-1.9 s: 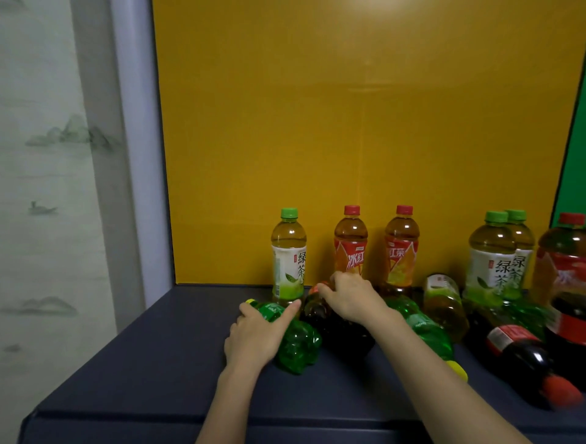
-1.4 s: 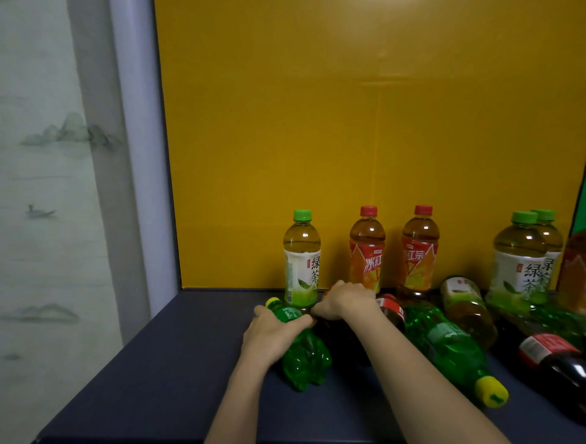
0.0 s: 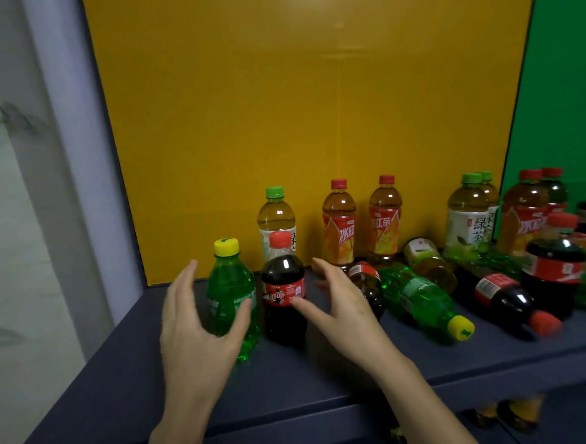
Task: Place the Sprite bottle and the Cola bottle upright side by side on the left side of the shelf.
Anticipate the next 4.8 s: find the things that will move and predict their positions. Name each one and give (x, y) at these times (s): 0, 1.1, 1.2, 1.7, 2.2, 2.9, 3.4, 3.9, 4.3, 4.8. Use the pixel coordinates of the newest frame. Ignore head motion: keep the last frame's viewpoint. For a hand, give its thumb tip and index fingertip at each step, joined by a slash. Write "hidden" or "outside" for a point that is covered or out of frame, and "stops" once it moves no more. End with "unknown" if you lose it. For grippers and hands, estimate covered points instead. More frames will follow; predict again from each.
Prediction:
small red-capped cola bottle: (368, 286) (357, 294) (360, 285) (341, 272) (335, 276) stops
small green Sprite bottle: (421, 298) (422, 309) (420, 300) (391, 276) (374, 275) stops
green tea bottle with white label: (428, 263) (428, 263) (428, 263) (428, 263) (428, 263) (435, 263) (418, 268) (423, 238) (411, 241) (416, 242)
small red-capped cola bottle: (504, 298) (504, 298) (504, 298) (504, 298) (504, 298) (498, 306) (501, 319) (499, 279) (467, 271) (463, 270)
left hand: (250, 297)/(201, 256) (384, 272)/(349, 270) (383, 267)/(349, 265) (364, 271)/(327, 245) (356, 284)/(340, 247) (451, 249)/(422, 246) (447, 261)/(413, 258) (442, 250)/(409, 244) (438, 264)/(398, 246) (484, 269)/(472, 240)
right hand: (290, 297)/(309, 252) (443, 305)/(399, 287) (441, 315)/(404, 278) (401, 277)/(382, 248) (401, 274)/(388, 236) (565, 339)/(498, 300) (535, 330)/(491, 300) (517, 292)/(493, 246) (470, 267)/(466, 233) (549, 276)/(525, 256)

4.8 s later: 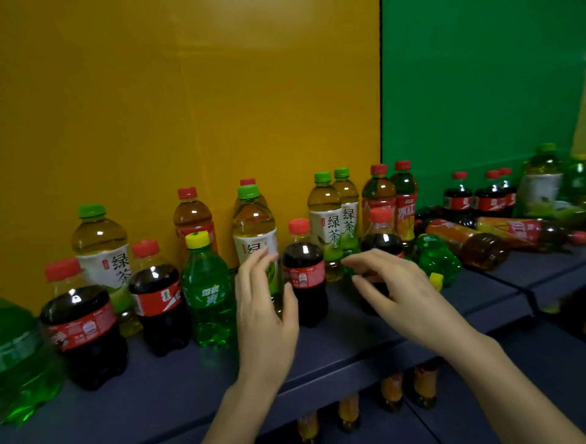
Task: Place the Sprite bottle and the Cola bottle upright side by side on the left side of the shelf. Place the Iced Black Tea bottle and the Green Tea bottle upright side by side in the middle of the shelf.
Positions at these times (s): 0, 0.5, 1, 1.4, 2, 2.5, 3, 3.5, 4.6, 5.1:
small green Sprite bottle: (428, 277) (428, 277) (416, 277) (412, 275) (407, 230) (389, 233) (409, 233) stops
small green Sprite bottle: (437, 256) (437, 256) (424, 268) (425, 268) (453, 231) (436, 238) (449, 234) stops
iced black tea bottle with red label: (462, 242) (462, 242) (462, 242) (462, 242) (462, 242) (462, 242) (462, 242) (465, 240) (459, 212) (455, 211)
iced black tea bottle with red label: (517, 233) (517, 233) (517, 233) (517, 233) (517, 233) (517, 233) (517, 233) (503, 233) (531, 205) (521, 201)
left hand: (289, 276)/(279, 247) (445, 292)/(453, 277) (414, 333)/(412, 279) (393, 272)/(409, 242) (422, 234)/(395, 208) (407, 225)/(370, 206) (460, 222)/(451, 209) (489, 211)/(466, 213) (489, 204)/(453, 187) (484, 213)/(449, 192)
right hand: (350, 275)/(334, 257) (466, 246)/(453, 239) (418, 239)/(427, 231) (410, 244)/(415, 233) (436, 237)/(459, 190) (425, 254)/(440, 209) (491, 233)/(483, 213) (546, 234)/(534, 212) (563, 196)/(554, 171) (530, 175)/(526, 158)

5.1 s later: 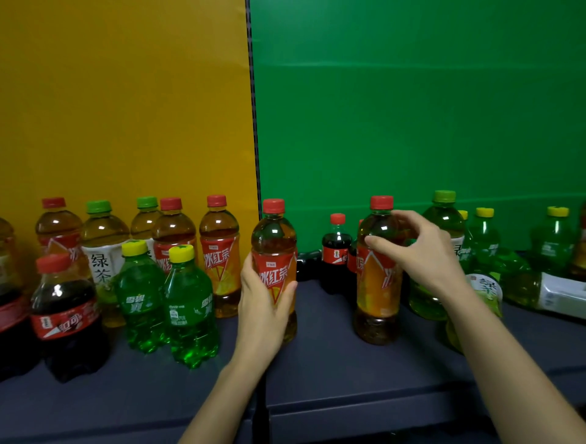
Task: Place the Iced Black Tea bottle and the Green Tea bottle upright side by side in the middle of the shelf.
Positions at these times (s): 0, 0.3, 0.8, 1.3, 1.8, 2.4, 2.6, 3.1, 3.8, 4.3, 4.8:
small red-capped cola bottle: (309, 265) (309, 265) (309, 265) (305, 262) (315, 256) (309, 250) (310, 256) (312, 260) (312, 260) hidden hidden
green tea bottle with white label: (478, 307) (478, 307) (478, 307) (475, 315) (482, 317) (489, 273) (466, 272) stops
green tea bottle with white label: (559, 294) (559, 294) (559, 294) (559, 294) (559, 294) (559, 294) (559, 294) (559, 294) outside outside outside
left hand: (295, 280)/(251, 245) (297, 284)/(280, 245) (322, 281)/(315, 253) (315, 272)/(310, 243) (312, 272)/(302, 249) (324, 266)/(289, 262) (327, 271)/(290, 263) (332, 288)/(311, 269) outside outside outside
right hand: (366, 238)/(384, 211) (378, 247)/(392, 219) (473, 289)/(484, 282) (449, 286)/(496, 287) (456, 293)/(493, 287) (457, 283)/(534, 239) (441, 290)/(498, 244) (468, 296)/(482, 265) outside outside outside

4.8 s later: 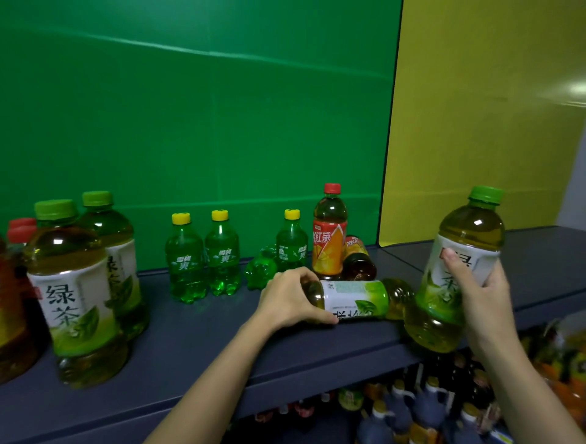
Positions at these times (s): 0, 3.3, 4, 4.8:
green tea bottle with white label: (458, 270) (339, 262) (339, 262) (326, 265)
green tea bottle with white label: (355, 299) (278, 263) (278, 263) (255, 276)
small green Sprite bottle: (262, 269) (256, 233) (273, 248) (273, 248)
iced black tea bottle with red label: (356, 258) (372, 232) stops
left hand: (338, 317)/(319, 278) (248, 246)/(240, 243) (252, 258)/(243, 246) (296, 292)/(269, 270)
right hand: (454, 256)/(454, 231) (356, 246)/(382, 229) (380, 252)/(390, 230) (313, 282)/(316, 252)

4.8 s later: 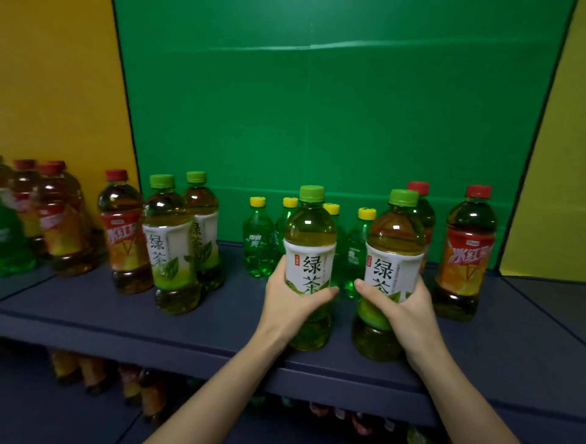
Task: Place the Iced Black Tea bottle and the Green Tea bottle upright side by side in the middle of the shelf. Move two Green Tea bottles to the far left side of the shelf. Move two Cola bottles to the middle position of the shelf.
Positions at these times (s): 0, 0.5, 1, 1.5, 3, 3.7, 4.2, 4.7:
green tea bottle with white label: (391, 275) (180, 270) outside outside outside outside outside outside
green tea bottle with white label: (309, 267) outside outside outside outside outside outside outside
left hand: (338, 292)/(316, 263) (17, 334)/outside outside outside outside outside outside outside
right hand: (355, 286)/(374, 256) (121, 303)/(148, 270) outside outside outside outside outside outside

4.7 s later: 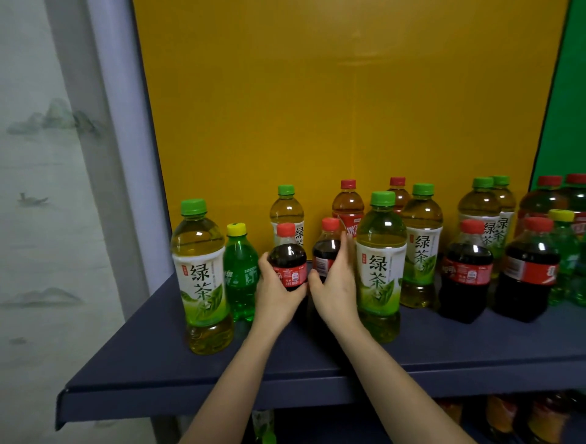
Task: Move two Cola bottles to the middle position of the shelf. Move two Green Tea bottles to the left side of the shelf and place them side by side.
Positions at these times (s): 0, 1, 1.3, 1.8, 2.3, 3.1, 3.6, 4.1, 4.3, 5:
small red-capped cola bottle: (288, 271) (272, 321) (376, 311) outside outside outside outside outside stops
small red-capped cola bottle: (327, 262) (348, 310) (508, 330) outside outside outside outside outside stops
left hand: (312, 279)/(275, 252) (311, 344)/(287, 301) (419, 346)/(386, 293) outside outside outside outside outside outside outside
right hand: (311, 269)/(344, 227) (315, 325)/(330, 296) (488, 354)/(470, 313) outside outside outside outside outside outside outside

